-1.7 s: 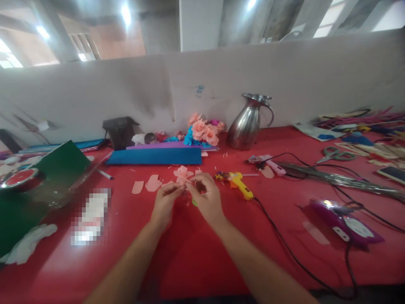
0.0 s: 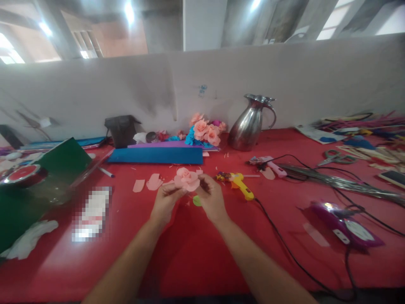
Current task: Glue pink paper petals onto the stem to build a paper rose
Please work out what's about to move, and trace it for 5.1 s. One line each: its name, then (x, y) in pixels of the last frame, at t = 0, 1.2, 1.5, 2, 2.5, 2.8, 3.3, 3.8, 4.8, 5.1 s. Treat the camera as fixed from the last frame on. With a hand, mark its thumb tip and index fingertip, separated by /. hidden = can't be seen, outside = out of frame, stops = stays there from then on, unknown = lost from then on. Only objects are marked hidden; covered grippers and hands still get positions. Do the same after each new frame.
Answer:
left hand: (189, 189)/(189, 185) (188, 187)/(189, 183) (188, 188)/(190, 185) (190, 189)/(192, 185) (185, 184)/(185, 181) (185, 184)/(186, 182) (188, 186)/(188, 184) (186, 185)/(187, 183) (182, 181)/(184, 181) (183, 184)/(185, 183)

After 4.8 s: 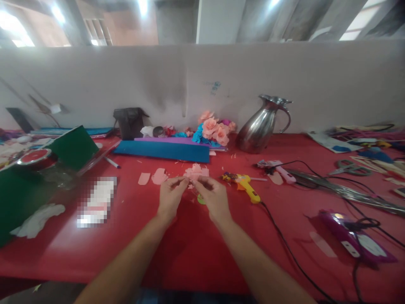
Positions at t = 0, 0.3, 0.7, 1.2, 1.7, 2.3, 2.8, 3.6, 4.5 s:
pink paper rose on a stem: (195, 172) (195, 173) (196, 172) (194, 173) (193, 174) (183, 174) (190, 177) (192, 178) (189, 176)
right hand: (193, 180)/(194, 179) (194, 180)/(194, 180) (194, 180)/(194, 182) (194, 181)/(193, 181) (195, 183)/(193, 182) (197, 186)/(193, 180) (201, 179)/(201, 176) (200, 181)/(202, 174) (194, 184)/(192, 191)

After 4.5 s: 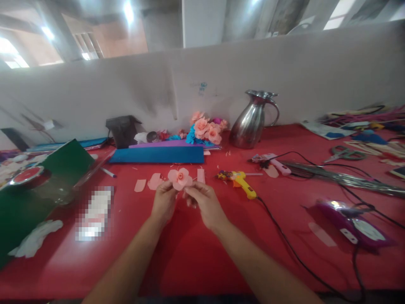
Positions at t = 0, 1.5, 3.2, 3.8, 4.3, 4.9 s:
narrow pink paper scrap: hidden (190, 211) (182, 222) stops
right hand: (185, 186)/(184, 193) (186, 189)/(181, 188) (176, 201)/(172, 204) (183, 186)/(184, 184) (188, 184)/(191, 192) (193, 179)/(191, 186)

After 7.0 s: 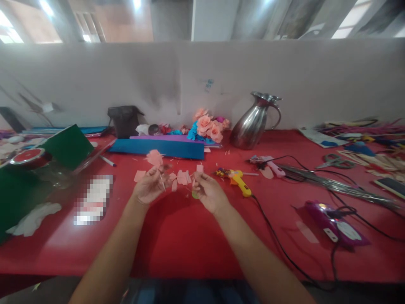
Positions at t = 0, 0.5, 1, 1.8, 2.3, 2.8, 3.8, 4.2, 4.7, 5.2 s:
pink paper rose on a stem: (155, 159) (164, 157) (185, 175) (209, 166) (201, 167) (190, 178) (166, 182) (129, 169) (107, 158) (127, 161)
left hand: (162, 170)/(159, 171) (165, 170)/(163, 170) (184, 180)/(184, 179) (158, 191)/(157, 198) (79, 294)/outside (117, 256)/(125, 250) (173, 186)/(173, 189) (148, 173)/(146, 176) (117, 162)/(118, 165) (133, 168)/(135, 170)
right hand: (193, 174)/(195, 177) (192, 174)/(193, 177) (184, 181)/(186, 177) (198, 169)/(197, 174) (191, 174)/(188, 177) (187, 184)/(187, 191) (177, 188)/(175, 194) (177, 189)/(175, 194) (167, 200)/(168, 203) (140, 175)/(141, 175)

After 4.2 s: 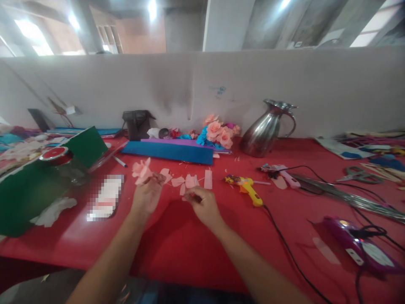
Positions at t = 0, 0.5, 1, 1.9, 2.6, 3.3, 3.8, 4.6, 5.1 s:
pink paper rose on a stem: (142, 171) (122, 158) (139, 163) (136, 166) (136, 166) (138, 167) (140, 168) (154, 168) (181, 176)
pink paper petal: hidden hidden hidden hidden hidden hidden (150, 174) (165, 178) (185, 190)
left hand: (159, 175)/(156, 178) (131, 163)/(131, 166) (144, 170)/(146, 172) (145, 173)/(146, 172) (146, 175)/(146, 173) unknown
right hand: (186, 193)/(184, 198) (176, 203)/(176, 206) (150, 176)/(150, 177) (148, 178)/(149, 180) (153, 172)/(150, 174) (153, 171)/(150, 174) (153, 166)/(152, 168) (167, 172)/(169, 177) (185, 198)/(189, 187)

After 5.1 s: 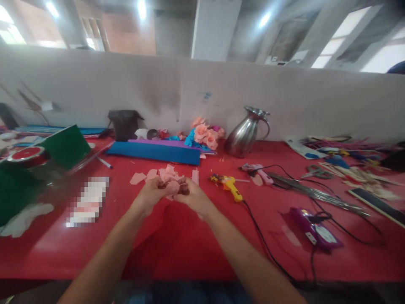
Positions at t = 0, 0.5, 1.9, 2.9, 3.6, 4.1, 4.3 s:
pink paper rose on a stem: (168, 175) (179, 185) (183, 189) (183, 190) (183, 190) (173, 176) (175, 175)
yellow hot glue gun: (230, 185) hidden (209, 214) (210, 214) (209, 225) (225, 184) (220, 186)
pink paper petal: (172, 188) (183, 203) (182, 207) (182, 208) (183, 208) (182, 193) (184, 190)
left hand: (179, 187)/(174, 185) (188, 197)/(180, 197) (184, 204)/(181, 205) (180, 208)/(182, 207) (181, 207)/(181, 207) (181, 190)/(178, 189) (181, 188)/(178, 190)

